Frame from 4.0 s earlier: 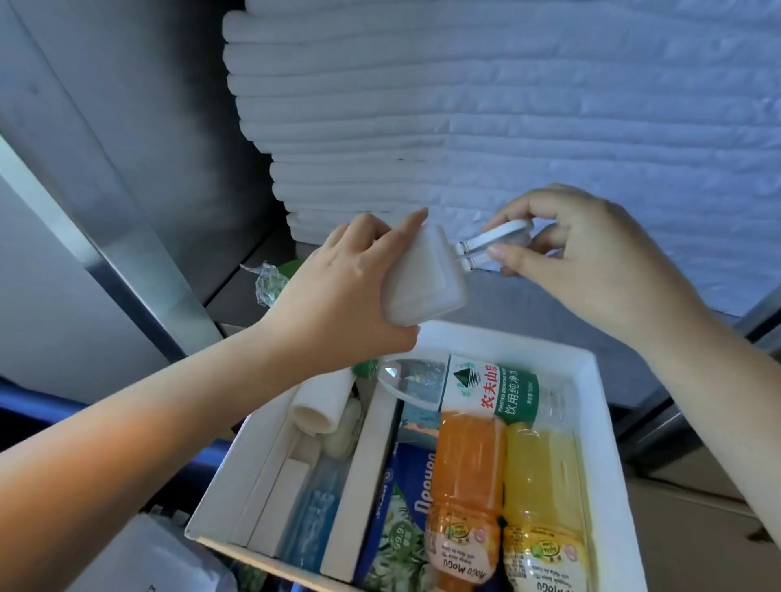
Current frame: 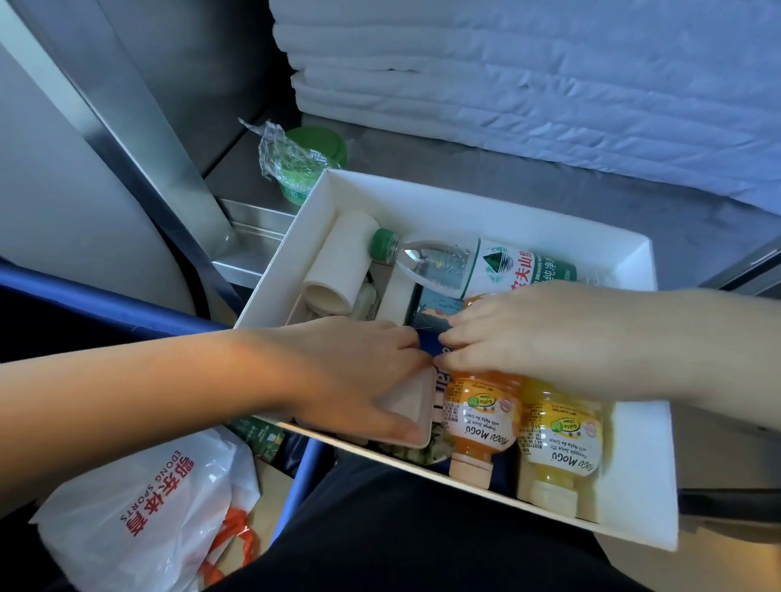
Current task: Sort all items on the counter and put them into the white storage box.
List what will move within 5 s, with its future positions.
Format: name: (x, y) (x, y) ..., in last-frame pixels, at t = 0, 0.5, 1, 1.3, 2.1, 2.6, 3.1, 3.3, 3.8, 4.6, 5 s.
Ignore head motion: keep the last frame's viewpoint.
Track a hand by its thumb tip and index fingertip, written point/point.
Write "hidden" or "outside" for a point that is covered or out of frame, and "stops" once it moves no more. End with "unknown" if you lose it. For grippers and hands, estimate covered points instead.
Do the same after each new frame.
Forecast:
translucent white plastic case: (403, 403) (384, 400) (366, 396) stops
green-lidded jar with clear plastic wrap: (307, 162) (307, 162) (307, 162) (307, 162) (322, 168) (324, 175) (324, 175) (323, 170) (314, 143) (410, 285) (419, 322)
left hand: (425, 425)/(434, 353) (494, 440)/(466, 368) (468, 407)/(446, 354) (373, 224)/(378, 187) (328, 196)/(342, 128) (340, 146)/(352, 133) (336, 139)/(353, 136) (354, 163)/(358, 127) (347, 124)/(352, 96) (460, 300)/(441, 202) (453, 354)/(440, 260)

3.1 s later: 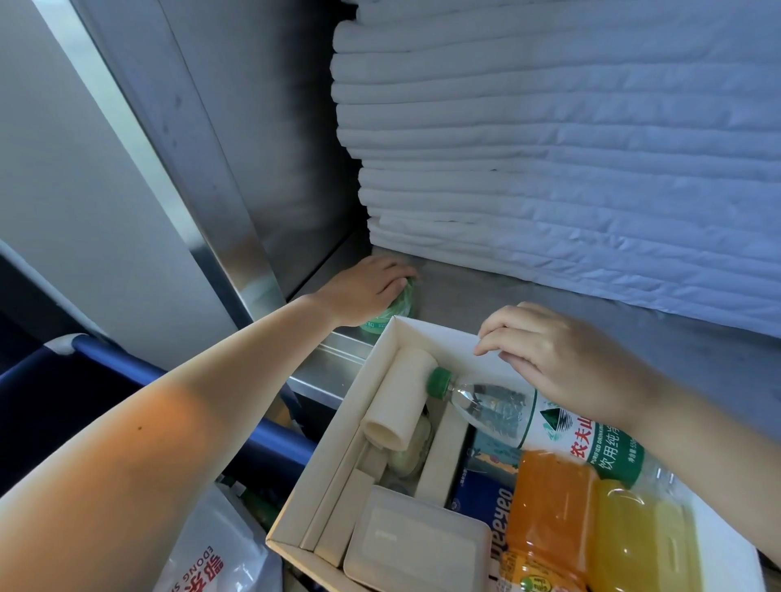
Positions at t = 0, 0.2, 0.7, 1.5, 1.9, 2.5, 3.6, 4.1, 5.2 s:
green-lidded jar with clear plastic wrap: (389, 304) (389, 302) (384, 285) (468, 446) (474, 471) (467, 470) stops
white storage box: (500, 488) (500, 488) (500, 488) (500, 488) (500, 488) (500, 488) (490, 503) (495, 518) (497, 524)
left hand: (402, 277)/(416, 272) (417, 300)/(421, 265) (414, 273)/(419, 248) (519, 482)/(499, 364) (511, 519)/(496, 407) (470, 424)/(472, 330) (467, 406)/(470, 321) (462, 427)/(461, 387) outside
right hand: (506, 356)/(480, 355) (504, 355)/(480, 355) (503, 354)/(479, 353) (504, 422)/(498, 389) (509, 440)/(496, 432) (569, 439)/(542, 387) outside outside outside

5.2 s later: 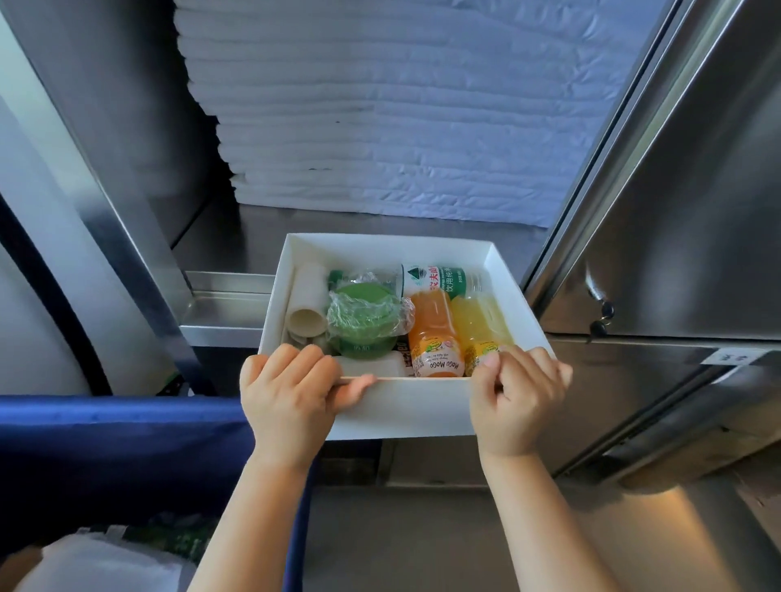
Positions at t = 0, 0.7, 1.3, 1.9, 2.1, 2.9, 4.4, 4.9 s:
white storage box: (397, 332) (518, 404) outside outside outside outside outside outside
left hand: (359, 348)/(320, 382) (445, 372)/(417, 456) outside outside outside outside outside outside
right hand: (506, 343)/(494, 383) (667, 375)/(635, 427) outside unknown

